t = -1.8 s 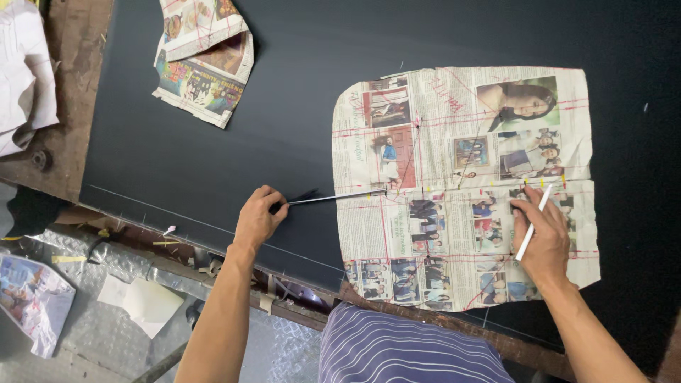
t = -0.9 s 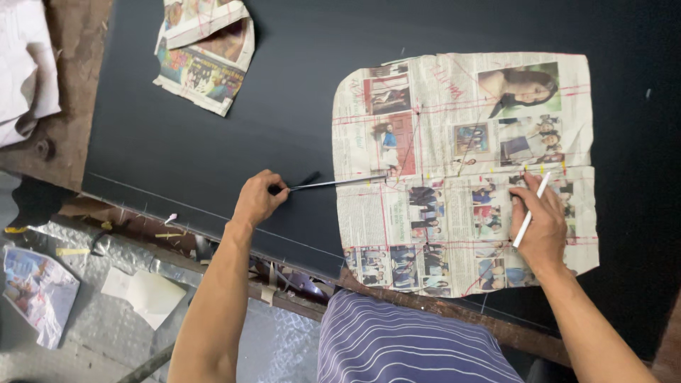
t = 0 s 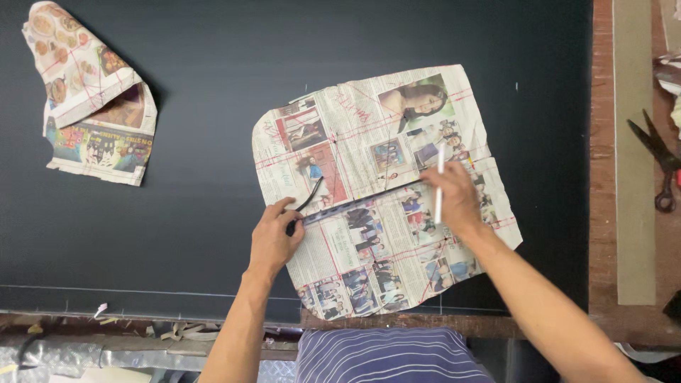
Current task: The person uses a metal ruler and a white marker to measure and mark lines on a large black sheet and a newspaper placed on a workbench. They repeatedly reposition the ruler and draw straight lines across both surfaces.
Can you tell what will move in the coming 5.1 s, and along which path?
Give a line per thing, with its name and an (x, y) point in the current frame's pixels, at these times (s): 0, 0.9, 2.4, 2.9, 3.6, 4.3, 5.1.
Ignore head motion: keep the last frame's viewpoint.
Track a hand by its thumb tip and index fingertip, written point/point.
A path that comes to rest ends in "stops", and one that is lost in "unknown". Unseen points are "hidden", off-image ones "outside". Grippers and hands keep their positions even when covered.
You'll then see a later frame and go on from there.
black tape measure with metal blade: (353, 203) (367, 194) stops
white marker: (439, 183) (465, 173) (467, 212) (465, 214) (469, 209) (443, 218) (424, 223)
right hand: (431, 187)/(421, 177) (451, 171)/(447, 163) (454, 204)/(453, 189) (450, 207)/(449, 192) (459, 200)/(456, 185) (428, 207)/(422, 188) (405, 215)/(400, 200)

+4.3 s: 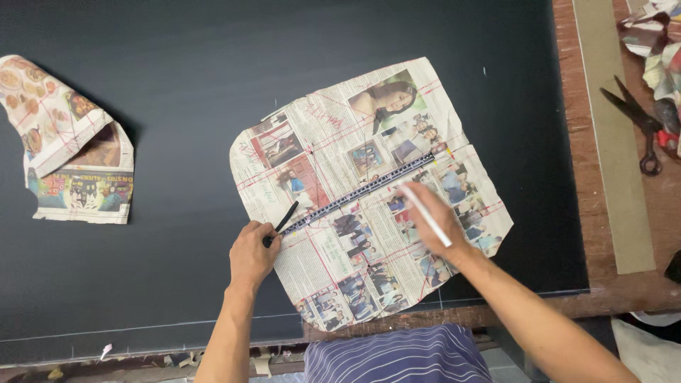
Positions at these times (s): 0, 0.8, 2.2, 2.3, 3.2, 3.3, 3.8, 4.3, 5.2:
black tape measure with metal blade: (348, 199) (348, 198) (347, 197) (345, 195) (345, 197) (345, 196) (344, 196) (371, 187) (383, 182)
white marker: (427, 216) (408, 224) (434, 198) (435, 197) (464, 185) stops
left hand: (279, 238)/(273, 237) (278, 239)/(273, 238) (277, 239)/(271, 238) (276, 238)/(270, 237) (277, 240)/(271, 240) (277, 239)/(271, 240) (277, 239)/(271, 238) (304, 228)/(297, 226) (316, 222)/(309, 221)
right hand: (409, 207)/(402, 189) (389, 219)/(381, 204) (415, 193)/(410, 179) (416, 193)/(412, 180) (445, 180)/(443, 164) (446, 177)/(444, 161) stops

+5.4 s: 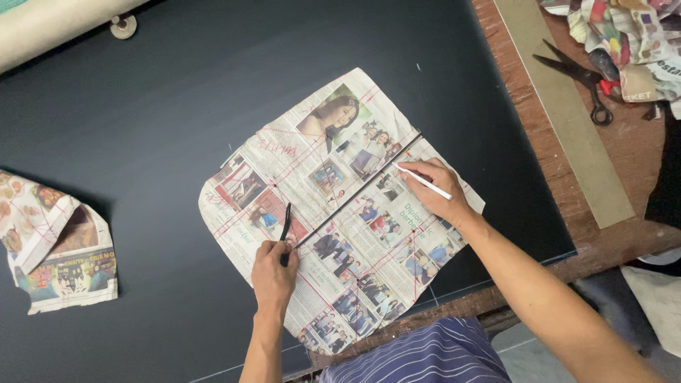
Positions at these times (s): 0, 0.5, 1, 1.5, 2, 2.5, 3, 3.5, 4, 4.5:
black tape measure with metal blade: (350, 198) (352, 197) (350, 196) (355, 195) (363, 186) stops
white marker: (422, 181) (424, 181) (423, 180) (425, 182) (420, 183) (420, 184) (422, 184) (435, 174) stops
left hand: (293, 251)/(287, 251) (294, 250)/(288, 249) (294, 249)/(288, 248) (297, 247)/(293, 247) (306, 239)/(302, 237) stops
right hand: (404, 178)/(400, 164) (405, 178)/(401, 165) (405, 177)/(400, 164) (405, 178)/(402, 164) (400, 179)/(397, 166) (401, 181)/(398, 167) (402, 182)/(398, 168) (417, 168)/(408, 158) stops

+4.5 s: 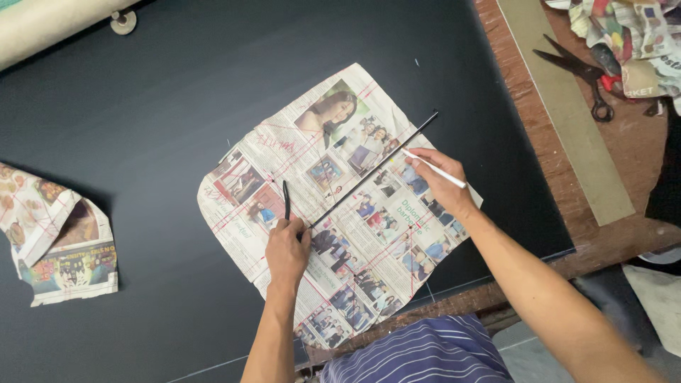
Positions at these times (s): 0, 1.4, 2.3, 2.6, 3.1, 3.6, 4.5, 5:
black tape measure with metal blade: (366, 177) (398, 134) (396, 134) (400, 135) (405, 129) (400, 129) (260, 328) (251, 330)
white marker: (434, 168) (418, 155) (418, 153) (421, 157) (417, 158) (410, 159) (409, 159) (318, 259)
large flat newspaper pattern: (338, 206) (338, 206) (338, 206) (338, 206) (338, 206) (338, 206) (321, 152) (265, 241)
left hand: (308, 231)/(304, 231) (372, 160)/(366, 159) (380, 159)/(370, 162) (382, 158)/(370, 160) (385, 152)/(374, 154) (380, 151)/(370, 153) (267, 355)/(268, 367) (258, 355)/(258, 367)
right hand: (415, 163)/(409, 150) (402, 149)/(391, 139) (400, 151)/(389, 144) (402, 151)/(390, 143) (403, 154)/(392, 139) (401, 156)/(387, 140) (388, 158)/(381, 147) (297, 259)/(289, 245)

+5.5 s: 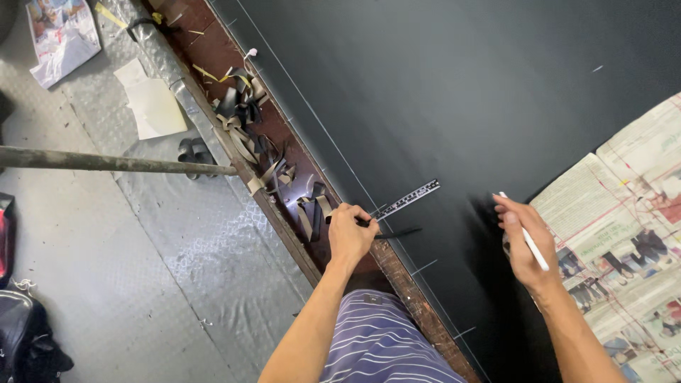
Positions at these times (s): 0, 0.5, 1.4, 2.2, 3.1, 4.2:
black tape measure with metal blade: (400, 204) (403, 205) (402, 203) (401, 201) outside outside
white marker: (525, 232) (493, 206) (482, 200) (476, 199) outside outside
large flat newspaper pattern: (628, 250) (628, 250) (628, 250) (628, 250) outside outside
left hand: (374, 221)/(367, 222) (377, 223)/(369, 225) (379, 223)/(370, 225) (378, 224)/(370, 226) outside outside
right hand: (511, 214)/(498, 198) (463, 195)/(456, 185) (459, 195)/(455, 185) (454, 195)/(450, 185) (648, 292)/(675, 273) outside

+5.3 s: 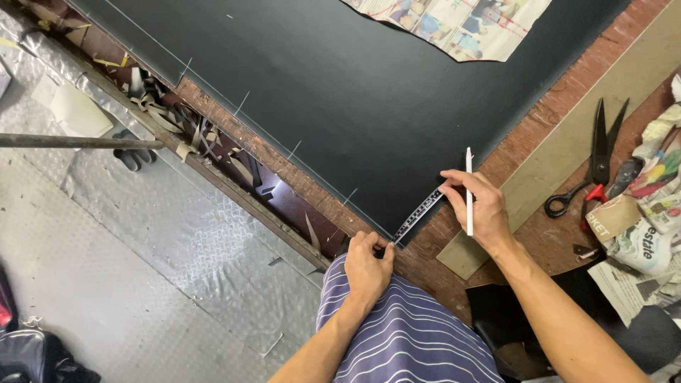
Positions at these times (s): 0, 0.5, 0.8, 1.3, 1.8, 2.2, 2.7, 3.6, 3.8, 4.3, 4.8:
black tape measure with metal blade: (413, 219) (413, 221) (415, 221) (413, 220) (415, 221) (413, 221) (415, 221) (418, 223) (417, 223) (427, 235) (389, 143)
white marker: (469, 191) (498, 210) (487, 215) (488, 211) (496, 213) (485, 207) (490, 209) (489, 207) (475, 206) (494, 218) (475, 156)
left hand: (392, 246)/(384, 249) (393, 247)/(383, 251) (395, 248)/(385, 251) (393, 248)/(384, 252) (394, 249)/(385, 252) (394, 249)/(383, 254) (395, 249)/(386, 251) (397, 251)/(388, 255) (398, 251)/(389, 255) (399, 252)/(391, 251) (363, 148)/(354, 143)
right hand: (441, 190)/(442, 173) (476, 200)/(464, 186) (461, 206)/(456, 196) (462, 204)/(458, 195) (464, 203)/(460, 195) (458, 201)/(453, 194) (461, 202)/(458, 194) (459, 201)/(456, 195) (456, 198)/(456, 194) (472, 205)/(467, 195) (447, 144)/(446, 138)

